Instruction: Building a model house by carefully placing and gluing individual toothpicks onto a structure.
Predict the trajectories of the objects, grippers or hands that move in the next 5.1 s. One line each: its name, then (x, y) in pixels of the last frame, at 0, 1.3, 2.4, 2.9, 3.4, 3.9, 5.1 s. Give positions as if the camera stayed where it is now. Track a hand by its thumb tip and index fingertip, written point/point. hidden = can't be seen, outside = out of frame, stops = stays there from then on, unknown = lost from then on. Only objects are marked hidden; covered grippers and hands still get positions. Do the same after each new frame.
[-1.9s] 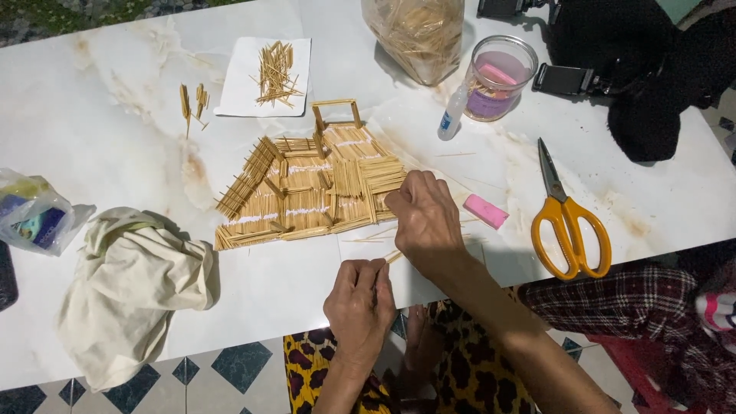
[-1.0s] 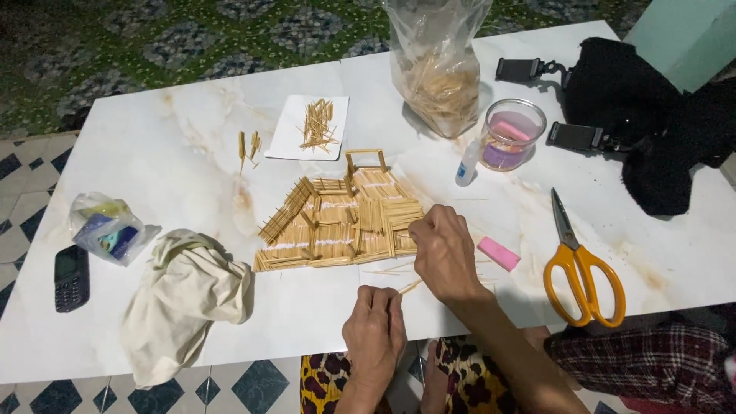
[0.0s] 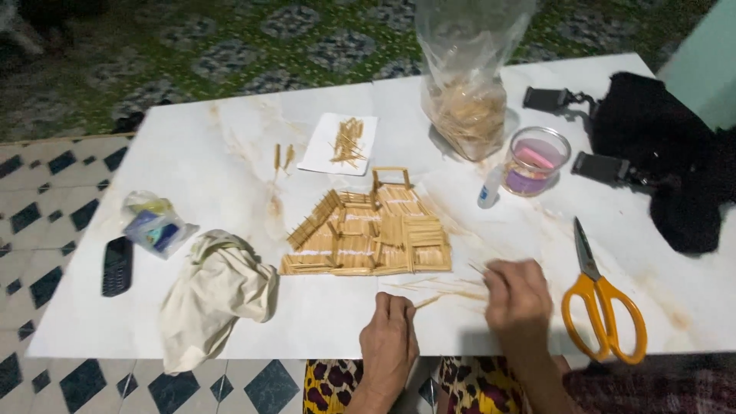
small bunch of short toothpicks: (477, 270) hidden hidden hidden hidden (438, 314) (421, 301)
left hand: (408, 310)/(409, 311) (443, 319)/(444, 316) (387, 321)/(387, 320) unknown
right hand: (488, 272)/(485, 268) (465, 327)/(456, 327) unknown

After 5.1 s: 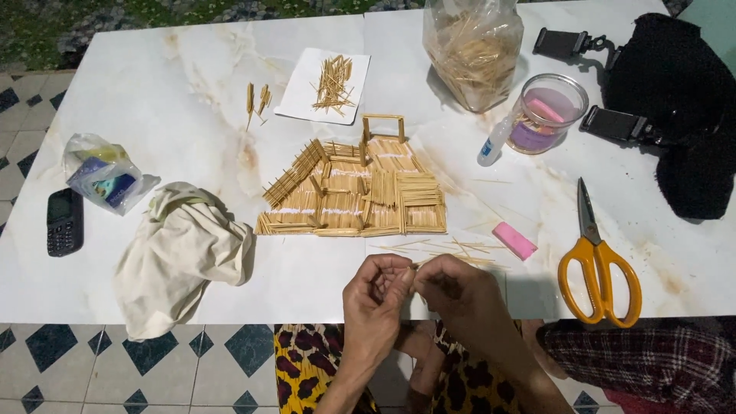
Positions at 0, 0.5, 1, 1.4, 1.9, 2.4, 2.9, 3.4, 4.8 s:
small bunch of short toothpicks: (413, 268) (384, 277) (373, 277) (386, 274) (410, 267) hidden hidden hidden hidden
short toothpick: hidden hidden hidden hidden (419, 273) (440, 225) (419, 221) (417, 223) (413, 224)
left hand: (411, 275)/(409, 267) (373, 262)/(371, 257) (360, 263)/(358, 260) (374, 263)/(373, 259) (404, 262)/(401, 261) (385, 262)/(379, 249) (378, 261)/(374, 249) stops
right hand: (417, 282)/(418, 293) (421, 223)/(421, 222) (422, 212)/(416, 216) (420, 247)/(417, 254) (427, 273)/(417, 278) (455, 220)/(440, 220) (439, 223)/(427, 225) (444, 228)/(427, 226) (438, 226)/(424, 231)

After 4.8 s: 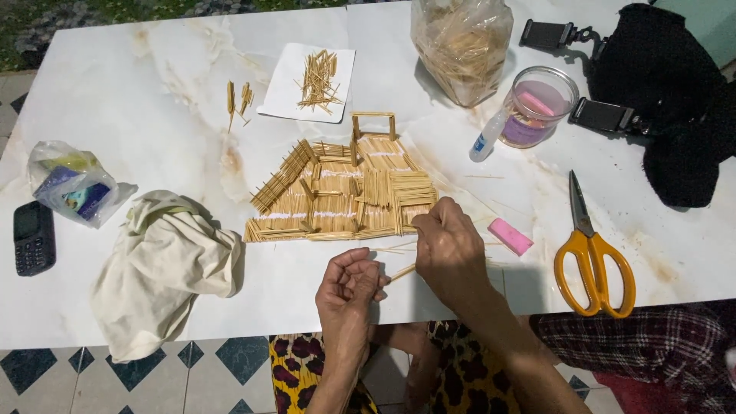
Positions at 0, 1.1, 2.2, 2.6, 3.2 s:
short toothpick: (411, 225) (409, 223) (408, 216) (408, 212) (405, 210)

